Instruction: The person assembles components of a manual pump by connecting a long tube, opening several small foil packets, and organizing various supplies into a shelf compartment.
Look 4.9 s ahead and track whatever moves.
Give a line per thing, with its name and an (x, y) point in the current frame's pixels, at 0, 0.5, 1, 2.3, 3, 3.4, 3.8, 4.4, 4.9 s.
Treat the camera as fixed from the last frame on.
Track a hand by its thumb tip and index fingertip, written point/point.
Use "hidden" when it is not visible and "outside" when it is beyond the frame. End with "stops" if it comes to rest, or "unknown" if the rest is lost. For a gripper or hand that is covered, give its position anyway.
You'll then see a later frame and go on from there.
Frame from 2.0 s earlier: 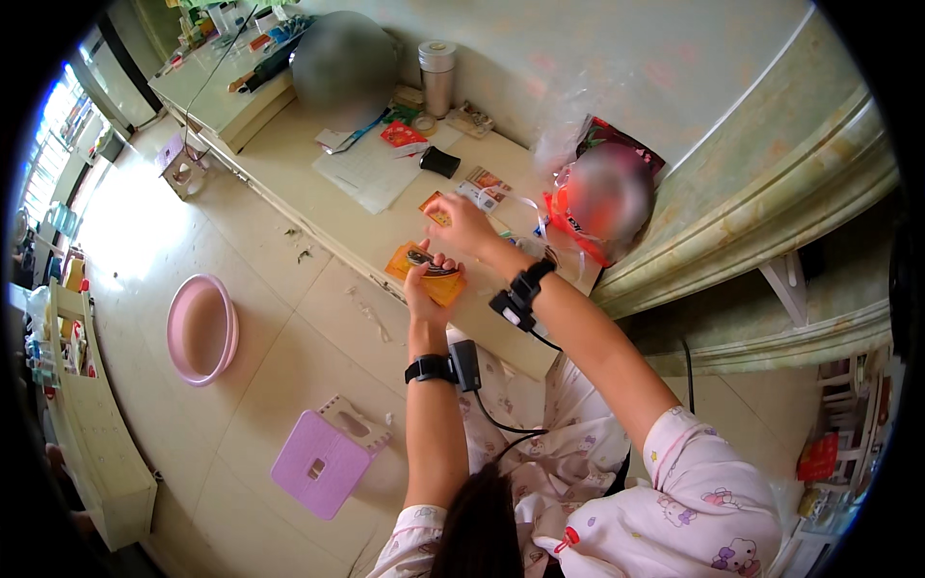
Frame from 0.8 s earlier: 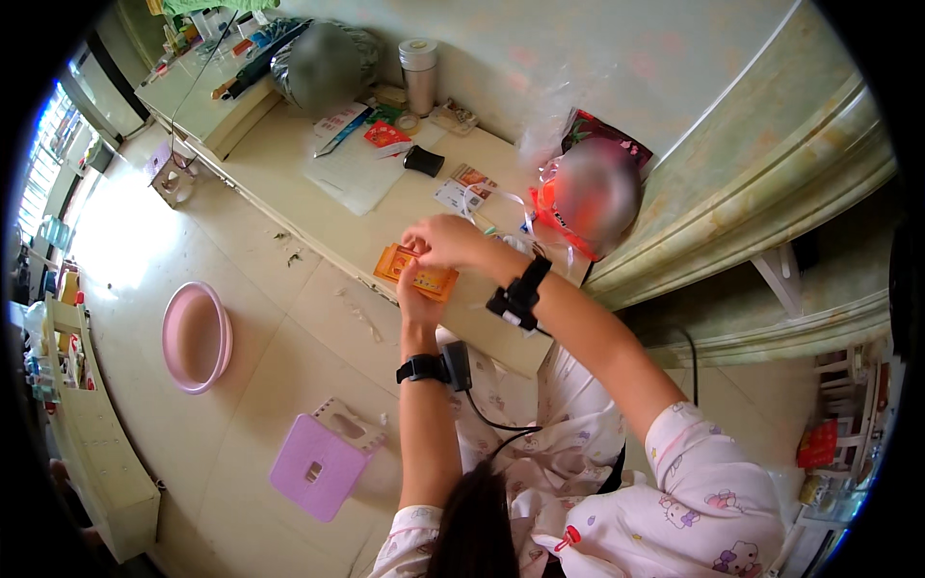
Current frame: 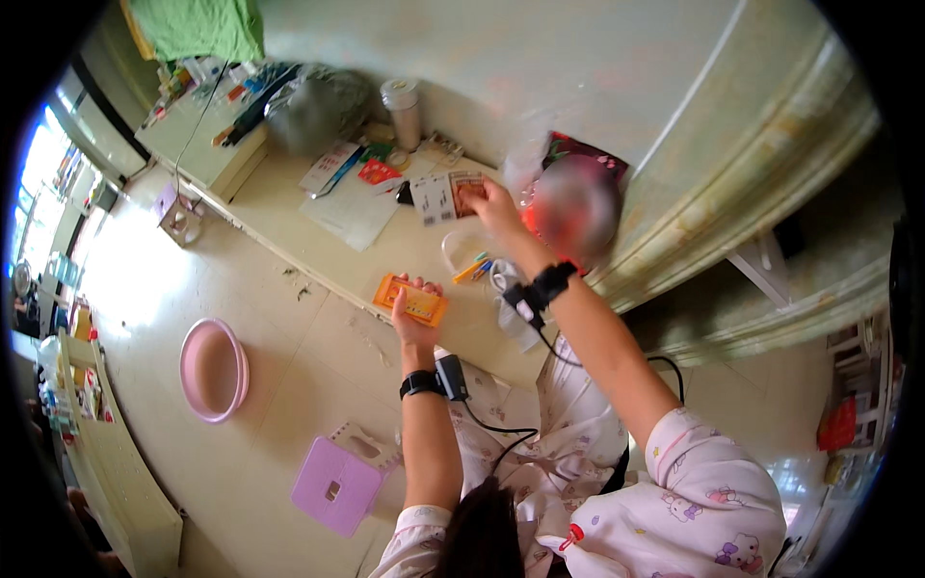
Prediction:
stack of orange packets: (410, 299) (564, 335) (720, 273) (733, 268) (728, 264) (720, 256) (707, 286) (715, 338) (719, 347)
white printed card: (448, 197) (653, 370) (837, 297) (801, 243) (794, 240) (828, 259) stops
left hand: (403, 291)/(404, 277) (587, 356)/(583, 319) (746, 293)/(745, 269) (747, 288)/(745, 258) (741, 284)/(740, 255) (740, 272)/(735, 237) (736, 276)/(732, 259) (724, 334)/(723, 306) (730, 328)/(731, 311)
right hand: (460, 197)/(458, 190) (614, 360)/(637, 322) (793, 313)/(796, 297) (748, 263)/(751, 244) (738, 251)/(746, 233) (747, 274)/(755, 250) (745, 275)/(761, 237) (708, 378)/(745, 309) (713, 380)/(751, 317)

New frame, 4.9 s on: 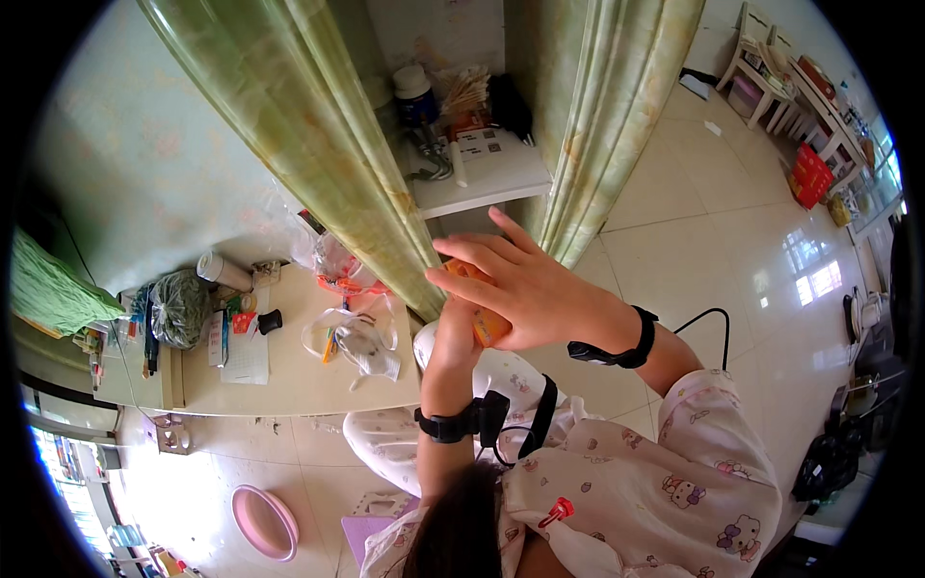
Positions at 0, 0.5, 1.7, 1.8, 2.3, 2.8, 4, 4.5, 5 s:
stack of orange packets: (474, 301) (492, 136) (473, 120) (477, 118) (481, 127) stops
crumpled grey cloth: (369, 348) (369, 348) (369, 348) (369, 348) (369, 348) (372, 345) (288, 385) stops
blue battery: hidden hidden hidden hidden hidden (325, 344) (325, 344) (315, 352) (297, 358)
blue battery: hidden hidden hidden hidden hidden (331, 345) (331, 345) (359, 316) (399, 275)
left hand: (473, 276)/(481, 251) (457, 178)/(455, 157) (480, 202)/(465, 151) (481, 201)/(468, 151) (359, 383)/(367, 374) (353, 444)/(353, 435) (359, 382)/(346, 375) (333, 403)/(331, 397) (348, 383)/(338, 369)
right hand: (491, 331)/(439, 277) (522, 179)/(516, 169) (497, 156)/(498, 151) (497, 156)/(494, 148) (453, 362)/(466, 362) (363, 335)/(367, 319) (352, 301)/(352, 299) (334, 350)/(330, 349) (327, 365)/(319, 363)

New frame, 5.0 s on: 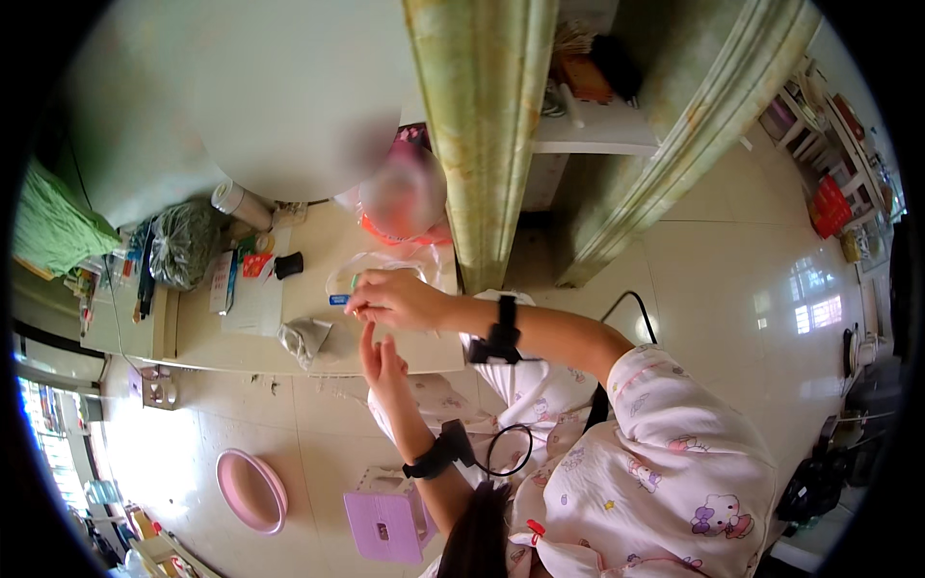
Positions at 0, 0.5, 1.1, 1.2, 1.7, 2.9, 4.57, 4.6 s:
blue battery: (340, 299) (635, 124) (651, 117) (653, 119) (655, 116) (652, 123) stops
blue battery: (481, 216) (564, 164) (628, 123) (630, 125) (633, 123) (642, 124) stops
small green item: (356, 280) (356, 280) (356, 280) (356, 280) (356, 280) (356, 280) (536, 251) (536, 251)
left hand: (387, 338)/(375, 321) (583, 183)/(566, 189) (633, 129)/(609, 130) (635, 134)/(612, 134) (638, 140)/(623, 125) (405, 308)/(408, 293) (540, 255)/(527, 249) (542, 255)/(529, 249)
right hand: (369, 313)/(360, 310) (626, 168)/(625, 142) (654, 158)/(654, 134) (654, 165)/(657, 132) (648, 179)/(664, 126) (481, 312)/(471, 301) (559, 272)/(561, 241) (559, 271)/(562, 241)

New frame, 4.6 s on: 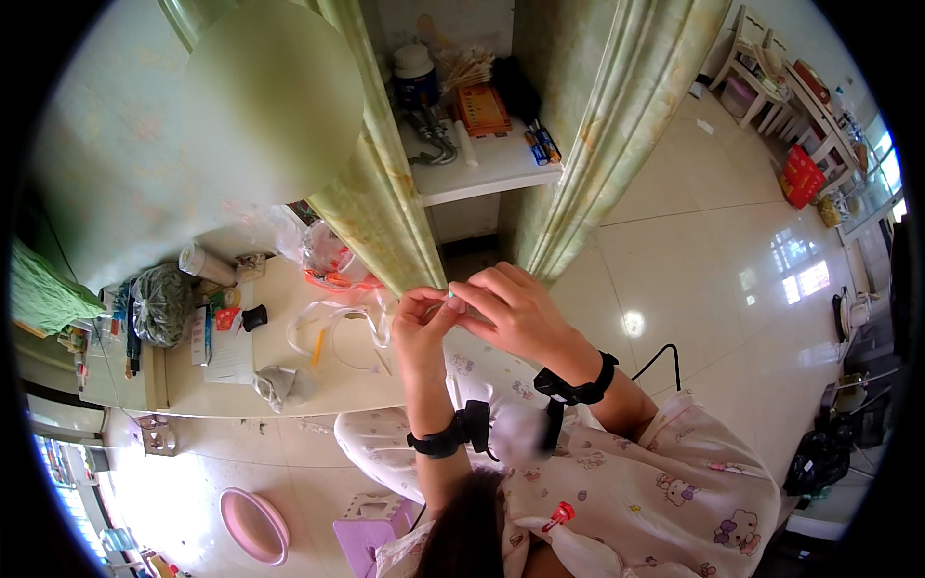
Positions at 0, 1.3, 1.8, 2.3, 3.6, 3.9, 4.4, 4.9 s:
yellow utility knife: (318, 347) (318, 347) (318, 347) (323, 335) (506, 130) (524, 140) (527, 149) (527, 149)
left hand: (453, 299)/(441, 294) (364, 299)/(368, 292) (319, 354)/(320, 350) (321, 344)/(312, 343) (526, 167)/(523, 141) (532, 167)/(526, 140) (462, 266)/(457, 276) (355, 406)/(354, 401)
right hand: (466, 315)/(460, 288) (422, 147)/(418, 131) (445, 131)/(439, 125) (491, 297)/(507, 296) (578, 255)/(577, 238) (586, 266)/(585, 251) (545, 297)/(554, 296) (386, 362)/(392, 354)

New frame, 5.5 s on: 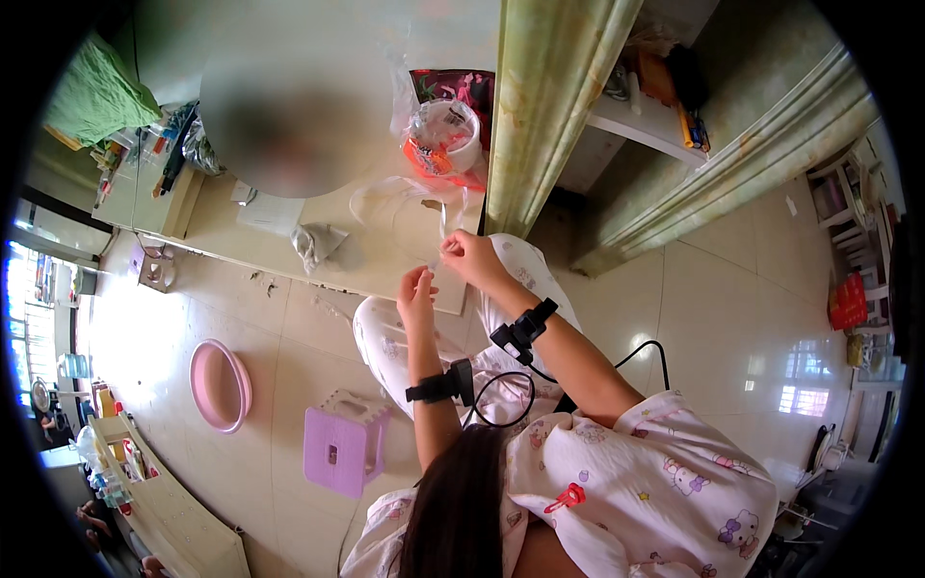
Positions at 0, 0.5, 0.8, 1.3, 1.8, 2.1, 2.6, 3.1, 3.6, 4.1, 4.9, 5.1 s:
white ribbon: (409, 191) (409, 191) (414, 191) (500, 165) (620, 247) (521, 242) (309, 319) (377, 320) (361, 337) (337, 345) (424, 273) (418, 275)
thin wooden stick: (438, 263) (409, 276) hidden hidden hidden hidden hidden hidden hidden hidden hidden hidden
thin wire: (396, 228) (396, 228) (396, 228) (396, 228) (396, 228) (396, 228) (392, 221) (392, 192) hidden hidden hidden hidden
small flat brown piece: (432, 205) (432, 205) (432, 205) (432, 205) (432, 205) (432, 205) hidden hidden hidden (428, 223) (677, 127) (677, 127)
left hand: (420, 272)/(424, 267) (399, 269)/(407, 268) (382, 266)/(373, 261) (516, 194)/(505, 168) (575, 245)/(572, 249) (527, 302)/(531, 306) (308, 383)/(322, 381) (356, 319)/(371, 313) (318, 339)/(330, 345) (310, 353)/(327, 353) (411, 275)/(432, 281) (397, 280)/(419, 286)
right hand: (444, 257)/(446, 249) (418, 285)/(415, 272) (460, 244)/(458, 232) (519, 179)/(525, 165) (682, 250)/(692, 242) (540, 225)/(535, 207) (404, 213)/(398, 203) (410, 198)/(412, 195) (437, 222)/(429, 217) (440, 225)/(437, 219) (678, 111)/(666, 108) (671, 114)/(665, 109)

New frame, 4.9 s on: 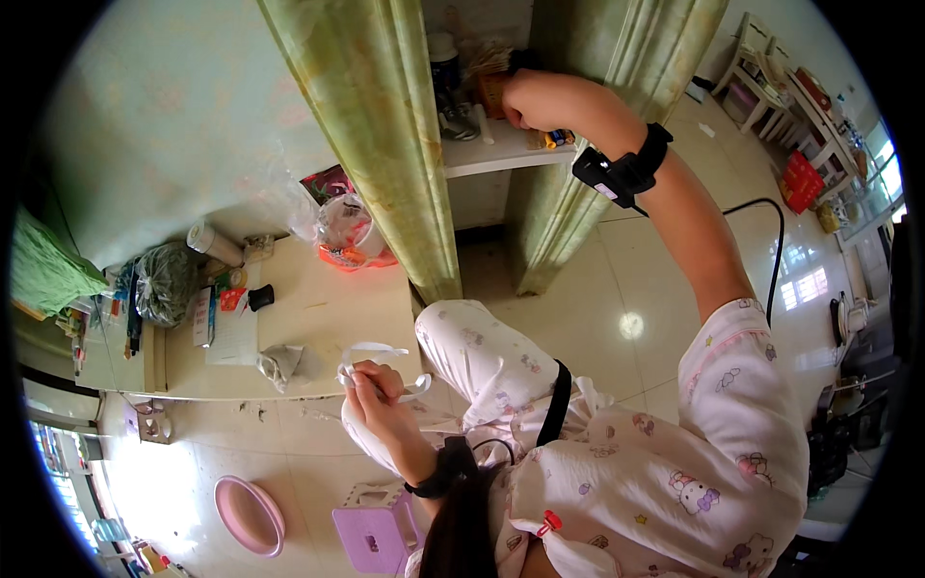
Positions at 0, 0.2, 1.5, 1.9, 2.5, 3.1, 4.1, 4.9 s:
white ribbon: (371, 361) (369, 364) (431, 366) (408, 351) (388, 327) (271, 400) (309, 352) (259, 376)
black thread spool: (260, 298) (260, 298) (260, 298) (260, 298) (260, 298) (260, 298) (246, 321) (479, 31)
left hand: (352, 372)/(373, 370) (346, 378)/(366, 377) (440, 370)/(441, 364) (407, 358)/(415, 361) (397, 354)/(418, 375) (286, 407)/(304, 394) (325, 353)/(333, 352) (271, 381)/(283, 369)
right hand: (533, 117)/(522, 120) (528, 123)/(522, 120) (445, 392)/(411, 367) (439, 353)/(439, 339) (374, 307)/(379, 328) (320, 321)/(314, 304) (260, 333)/(236, 314) (486, 46)/(501, 19)

